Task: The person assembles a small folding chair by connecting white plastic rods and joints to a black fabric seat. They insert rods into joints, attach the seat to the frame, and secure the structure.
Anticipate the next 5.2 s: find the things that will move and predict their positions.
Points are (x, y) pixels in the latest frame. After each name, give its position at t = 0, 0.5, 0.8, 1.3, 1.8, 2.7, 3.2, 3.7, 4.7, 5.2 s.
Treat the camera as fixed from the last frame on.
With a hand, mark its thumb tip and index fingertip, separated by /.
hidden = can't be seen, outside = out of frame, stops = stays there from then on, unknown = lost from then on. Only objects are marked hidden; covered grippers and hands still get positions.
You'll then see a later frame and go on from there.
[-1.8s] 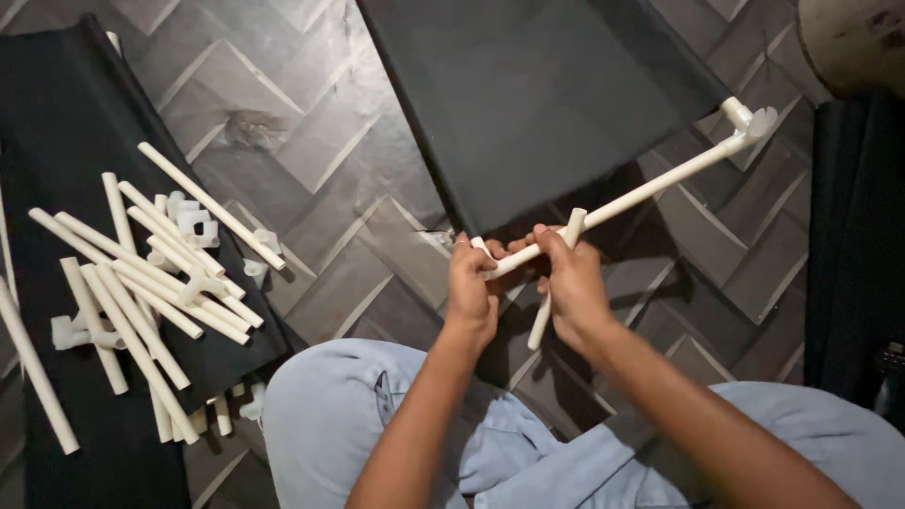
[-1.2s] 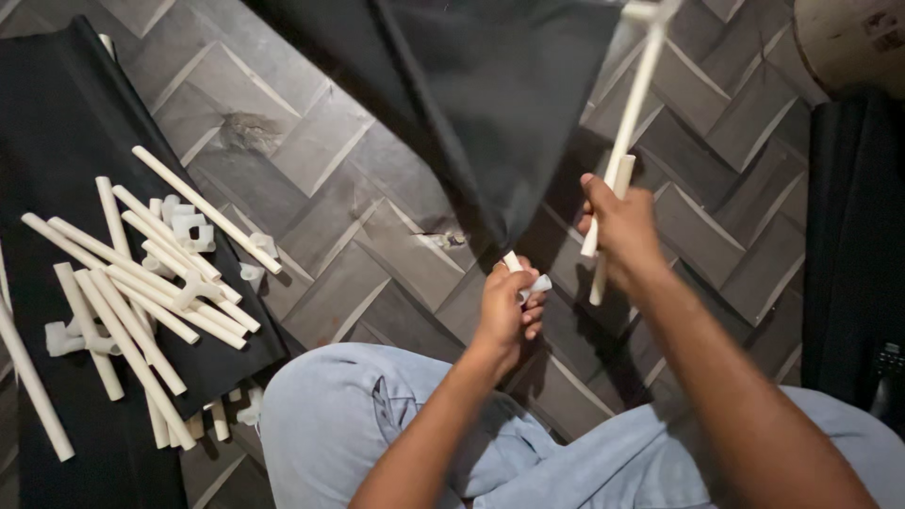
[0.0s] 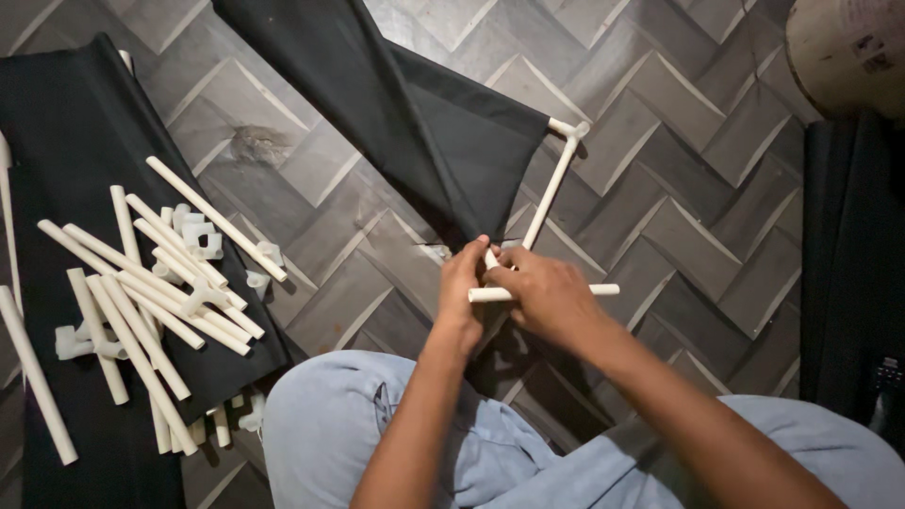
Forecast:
black fabric sheet: (410, 120) (407, 119) (415, 125) (387, 112) (373, 110) (469, 114) (478, 114) (465, 114) stops
medium white plastic rod: (552, 195) (543, 196) (570, 195) (494, 194) (484, 202) (449, 273) (423, 269) (458, 285) (511, 264) (517, 319)
short white plastic rod: (544, 293) (510, 294) (565, 230) (575, 276) (584, 219) (588, 254) (604, 245) (564, 259) (567, 244) (555, 242)
white plastic corner joint: (503, 276) hidden hidden hidden hidden (576, 260) (589, 252) (569, 257) (528, 266) (524, 268)
white plastic corner joint: (577, 133) (577, 133) (587, 145) (530, 134) (526, 133) (551, 250) (567, 246) (537, 252) (534, 242) (527, 243)
long white support rod: (491, 259) (499, 259) (546, 290) (437, 247) (408, 220) stops
long white support rod: (559, 126) (559, 126) (576, 142) (512, 124) (508, 125) (551, 201) (564, 198) (525, 205) stops
left hand: (480, 239)/(492, 253) (485, 233)/(502, 246) (541, 270)/(545, 280) (453, 236)/(425, 240) (496, 216)/(483, 190) (537, 251)/(534, 249) (516, 234)/(493, 238) (544, 271)/(522, 225) (546, 261)/(513, 245) (529, 264)/(512, 262)
right hand: (508, 303)/(493, 283) (500, 317)/(498, 289) (532, 244)/(537, 240) (533, 274)/(510, 247) (570, 229)/(563, 217) (551, 234)/(548, 240) (562, 226)/(556, 232) (531, 223)/(523, 243) (525, 211)/(524, 229) (515, 212)/(518, 229)

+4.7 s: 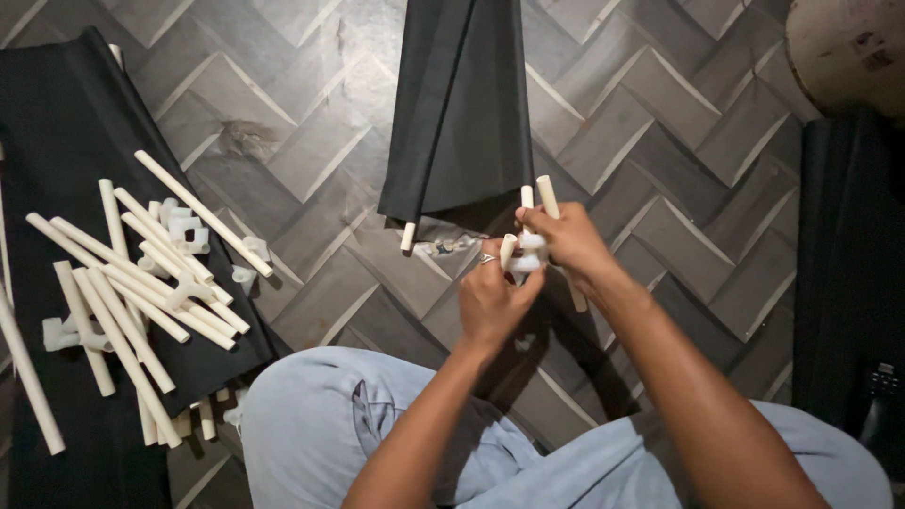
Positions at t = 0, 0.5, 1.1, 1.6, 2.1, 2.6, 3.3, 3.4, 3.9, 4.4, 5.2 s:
black fabric sheet: (460, 106) (465, 103) (476, 99) (485, 96) (509, 91) (497, 94) (497, 94) (497, 94) (497, 94) (497, 94) (515, 98)
medium white plastic rod: (506, 262) (511, 317) (529, 338) (553, 361) (503, 338) (516, 328) (493, 299) (409, 254) (164, 322) (200, 303) (200, 303)
short white plastic rod: (563, 243) (551, 240) (546, 244) (540, 245) (557, 214) (511, 240) (451, 277) (426, 260) (144, 279) (154, 269) (164, 264)
white plastic corner joint: (523, 264) (518, 266) (519, 273) (512, 277) (489, 266) (490, 288) (444, 264) (402, 246) hidden hidden (65, 259)
white plastic corner joint: (530, 240) (523, 241) (517, 244) (512, 251) (540, 246) (477, 265) (441, 239) (389, 217) (219, 237) (65, 255) (78, 287)
long white support rod: (407, 238) (407, 238) (407, 238) (407, 238) (407, 238) (407, 238) (407, 238) (407, 238) (407, 238) (407, 238) (382, 206)
long white support rod: (527, 198) (521, 197) (519, 203) (516, 206) (530, 215) (544, 223) (544, 223) (544, 223) (544, 223) (544, 223) (555, 236)
left hand: (541, 260)/(508, 242) (524, 262)/(508, 259) (510, 267)/(508, 267) (496, 269)/(515, 273) (476, 264)/(487, 254) (460, 248)/(481, 249) (431, 230)/(445, 227) (383, 211)/(394, 207) (111, 239)/(103, 237) (128, 250)/(54, 247) (421, 195)/(409, 188)
right hand: (522, 209)/(520, 227) (511, 209)/(514, 227) (508, 214)/(511, 232) (503, 219)/(510, 234) (523, 215)/(532, 231) (480, 251)/(485, 255) (451, 292)/(441, 270) (446, 288)/(433, 263) (453, 291)/(445, 271) (462, 289)/(457, 273) (552, 235)/(569, 233)

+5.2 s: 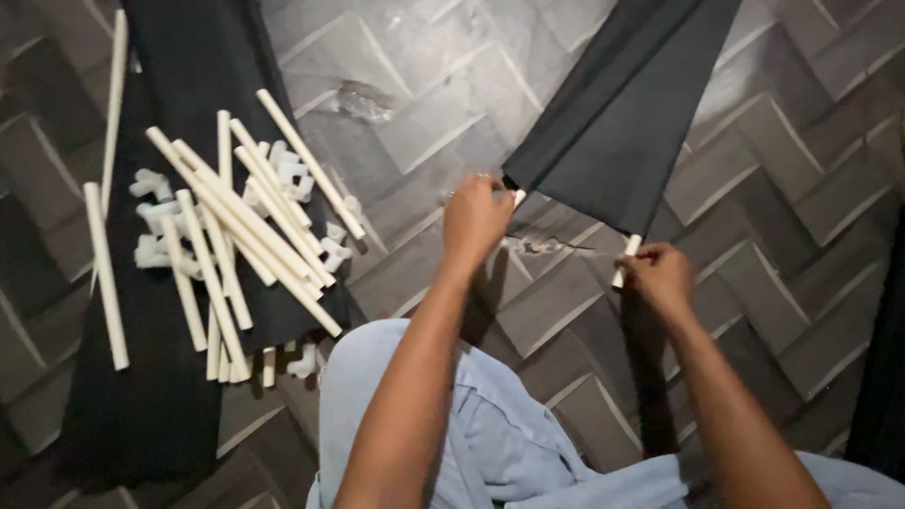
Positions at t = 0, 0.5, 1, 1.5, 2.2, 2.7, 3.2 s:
black fabric sheet: (629, 113) (629, 114) (645, 121) (624, 125) (785, 172) (750, 211) (740, 191)
long white support rod: (516, 199) (550, 231) (579, 258) (541, 266) (451, 241) (410, 246) (373, 239)
long white support rod: (626, 260) (576, 266) (586, 269) (551, 269) (446, 262) (404, 258) (369, 249)
left hand: (509, 192)/(497, 184) (543, 245)/(543, 242) (564, 289)/(569, 300) (562, 273)/(549, 259) (515, 246)/(539, 231) (480, 258)/(488, 248) (456, 243)/(468, 229)
right hand: (623, 258)/(638, 260) (576, 270)/(578, 261) (582, 255)/(577, 250) (535, 311)/(531, 293) (704, 209)/(667, 202) (685, 228)/(673, 220) (755, 207)/(738, 196)

